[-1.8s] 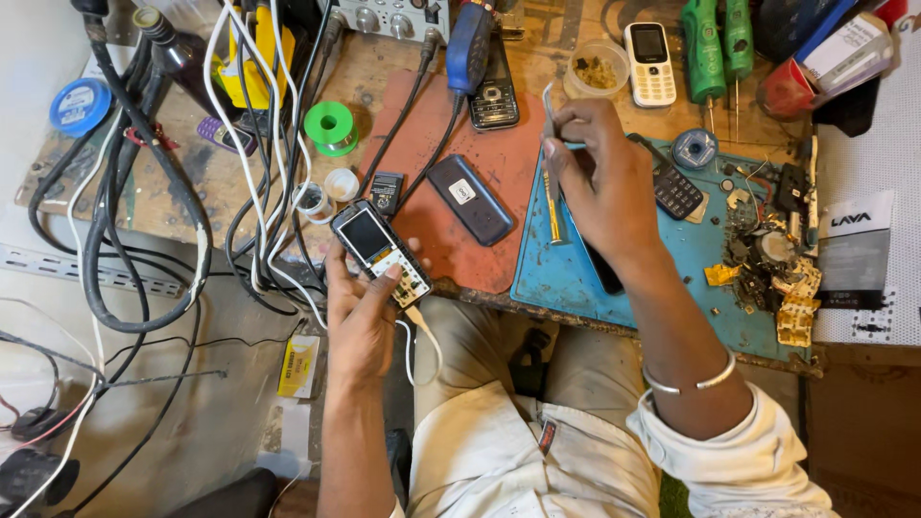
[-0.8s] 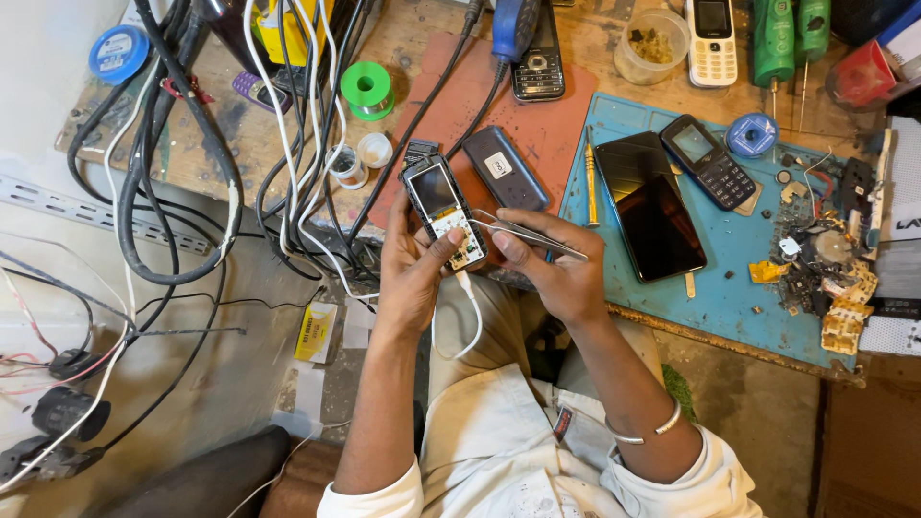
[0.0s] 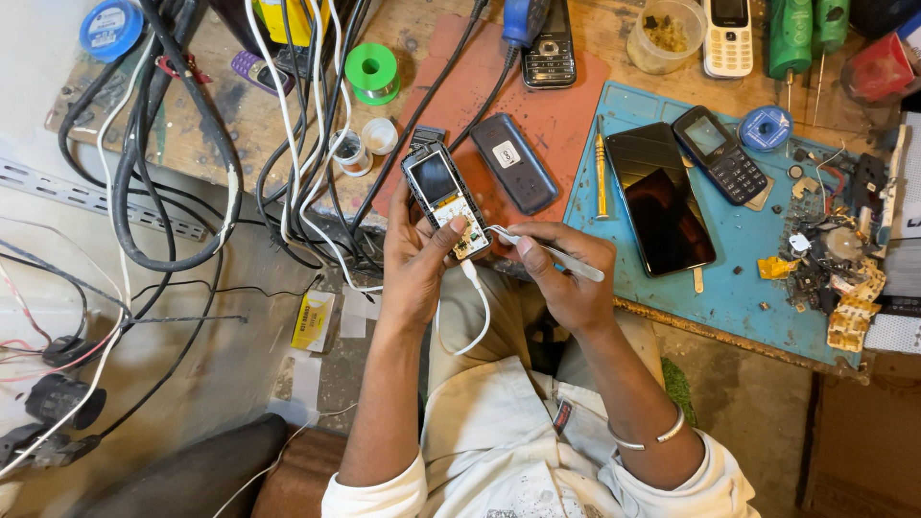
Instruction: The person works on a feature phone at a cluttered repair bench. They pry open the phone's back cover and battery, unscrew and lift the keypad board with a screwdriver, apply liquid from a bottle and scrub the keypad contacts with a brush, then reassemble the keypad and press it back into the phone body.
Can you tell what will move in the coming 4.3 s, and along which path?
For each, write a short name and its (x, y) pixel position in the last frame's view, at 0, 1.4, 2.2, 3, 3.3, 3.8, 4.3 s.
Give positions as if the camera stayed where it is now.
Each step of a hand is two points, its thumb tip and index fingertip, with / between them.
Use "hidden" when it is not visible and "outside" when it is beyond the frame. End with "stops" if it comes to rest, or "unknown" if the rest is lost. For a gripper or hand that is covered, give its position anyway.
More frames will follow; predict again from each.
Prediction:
metal tweezers: (550, 253) (544, 224) (519, 216) (543, 192) (615, 127) (586, 131) (643, 193)
white keypad dome sheet: (460, 227) (458, 216) (460, 213) (479, 189) (562, 103) (560, 124) (566, 126)
left hand: (461, 221)/(419, 165) (454, 237)/(421, 159) (470, 233)/(430, 162) (470, 230)/(432, 160) (468, 229)/(431, 162) (467, 228)/(430, 161) (471, 227)/(444, 165)
right hand: (522, 240)/(517, 227) (513, 214)/(504, 197) (481, 221)/(500, 216) (497, 198)/(520, 193) (568, 117)/(595, 119) (577, 139)/(585, 118) (606, 190)/(616, 174)

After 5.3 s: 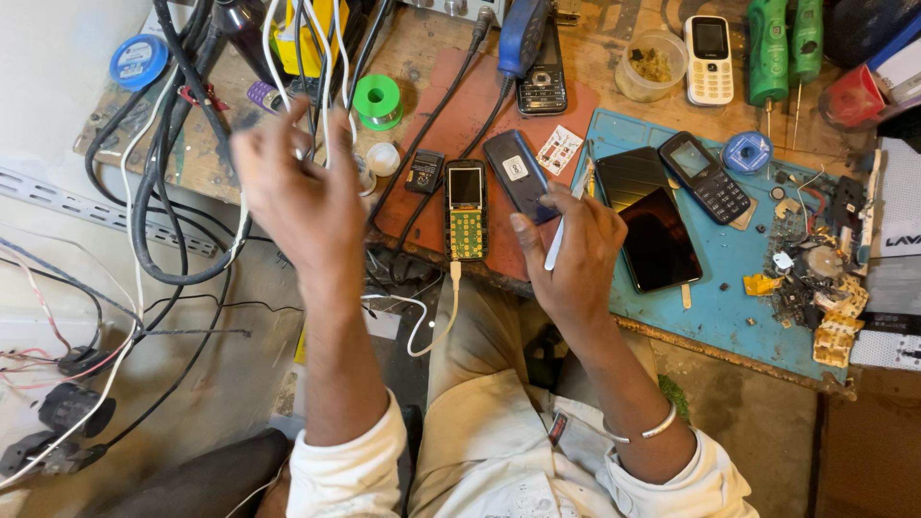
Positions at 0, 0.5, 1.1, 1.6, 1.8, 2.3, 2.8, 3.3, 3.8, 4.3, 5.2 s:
metal tweezers: (566, 223) (577, 232) (718, 222) (700, 238) stops
dark brown bottle: (247, 40) (263, 135) (281, 246) (469, 340) (471, 335) (432, 311) (322, 303) (307, 322) (331, 303) (196, 148) (230, 102)
white toothbrush: (871, 206) (871, 206) (871, 206) (850, 175) (919, 157) (527, 329) (430, 346) (367, 349) (372, 340) (481, 311) (520, 239)
right hand: (518, 220)/(549, 195) (564, 217)/(574, 201) (724, 253)/(719, 239) (874, 210)/(872, 192) (880, 194)/(888, 170) (564, 365)/(552, 324) (459, 371)/(441, 330) (428, 366)/(407, 334) (458, 347)/(435, 321) (535, 325)/(517, 301) (547, 237)/(552, 223)

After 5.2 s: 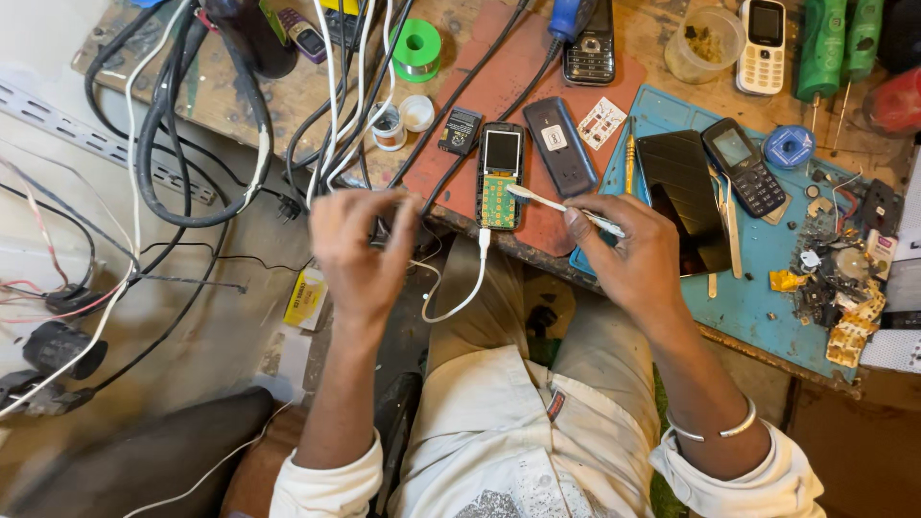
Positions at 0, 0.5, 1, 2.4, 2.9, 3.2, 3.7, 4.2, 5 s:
white toothbrush: (564, 210) (564, 208) (566, 227) (546, 200) (549, 205) (565, 206) (572, 206) (540, 219) (548, 190)
left hand: (406, 191)/(392, 186) (472, 233)/(472, 211) (472, 233)/(471, 208) (472, 236)/(468, 210) (473, 236)/(477, 209) stops
right hand: (569, 215)/(575, 201) (573, 218)/(575, 205) (569, 231)/(573, 219) (555, 211)/(555, 198) (561, 213)/(562, 200) (569, 219)/(568, 203) (576, 214)/(577, 200) (551, 228)/(556, 214) (553, 206)/(556, 190)

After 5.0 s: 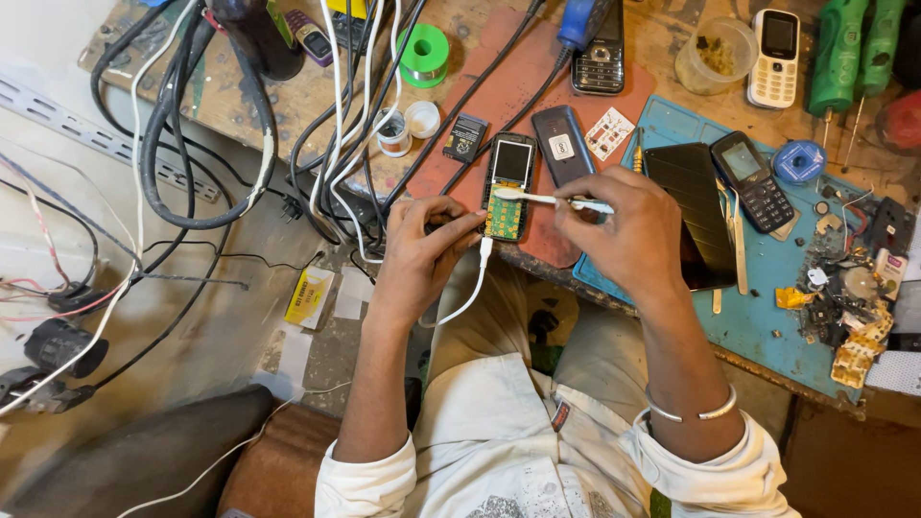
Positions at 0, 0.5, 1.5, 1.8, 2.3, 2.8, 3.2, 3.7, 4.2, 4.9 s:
white toothbrush: (553, 200) (567, 199) (579, 217) (647, 216) (838, 222) (802, 238) stops
right hand: (558, 215)/(561, 198) (573, 207)/(576, 192) (585, 225)/(586, 208) (646, 242)/(660, 217) (799, 256)/(829, 257) (539, 264)/(545, 201) (518, 256)/(522, 206) (528, 257)/(520, 239) (522, 252)/(518, 207) (516, 254)/(494, 211)

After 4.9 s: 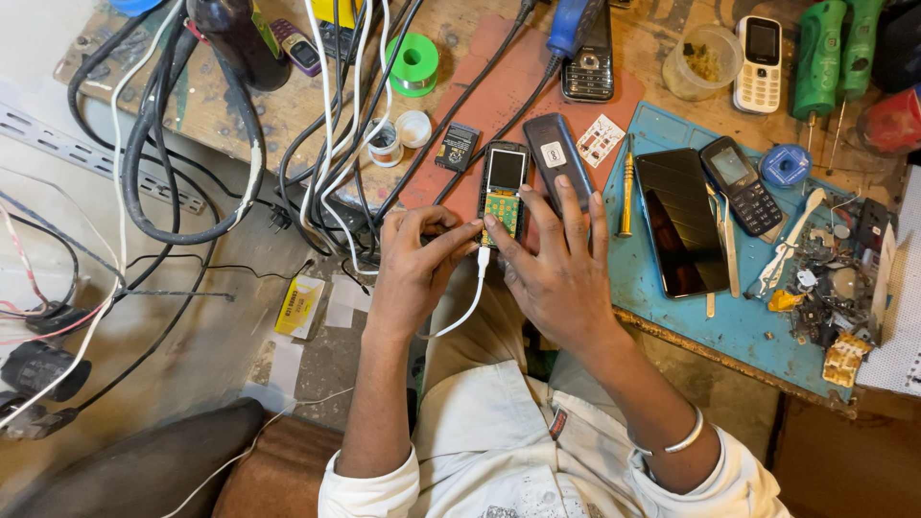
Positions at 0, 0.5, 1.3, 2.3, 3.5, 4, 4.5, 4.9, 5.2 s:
left hand: (471, 251)/(477, 224) (471, 250)/(476, 223) (472, 249)/(476, 221) (471, 249)/(475, 221) (546, 318)/(475, 238) (545, 327)/(472, 249) (539, 331)/(473, 256) (539, 336)/(477, 250) (540, 338)/(479, 251)
right hand: (509, 261)/(486, 219) (526, 269)/(500, 240) (511, 313)/(514, 240) (536, 290)/(555, 222) (504, 255)/(567, 183) (497, 255)/(563, 181) stops

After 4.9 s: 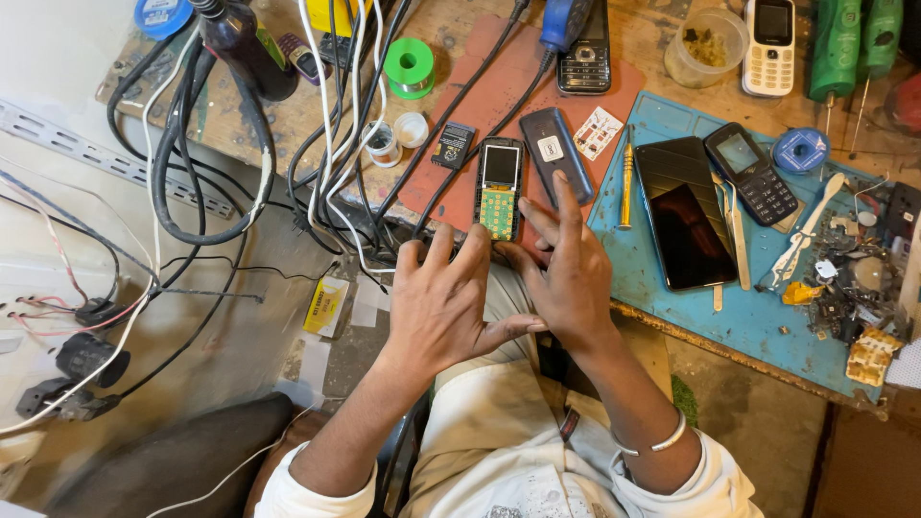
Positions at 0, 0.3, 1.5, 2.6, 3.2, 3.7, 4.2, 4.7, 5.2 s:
white keypad dome sheet: (597, 132) (597, 132) (597, 132) (597, 132) (597, 132) (597, 132) (597, 132) (599, 132) (561, 214)
left hand: (543, 332)/(483, 247) (544, 334)/(485, 248) (553, 308)/(482, 207) (502, 266)/(477, 235) (503, 256)/(459, 220) (507, 251)/(461, 190) (516, 249)/(458, 188) (520, 247)/(471, 203) (561, 250)/(545, 225)
right hand: (504, 250)/(563, 175) (508, 252)/(561, 176) (500, 257)/(555, 182) (501, 254)/(560, 176) (565, 270)/(588, 206) (543, 290)/(581, 186) (557, 267)/(603, 177) (625, 124)/(647, 61) (593, 221)/(648, 146)

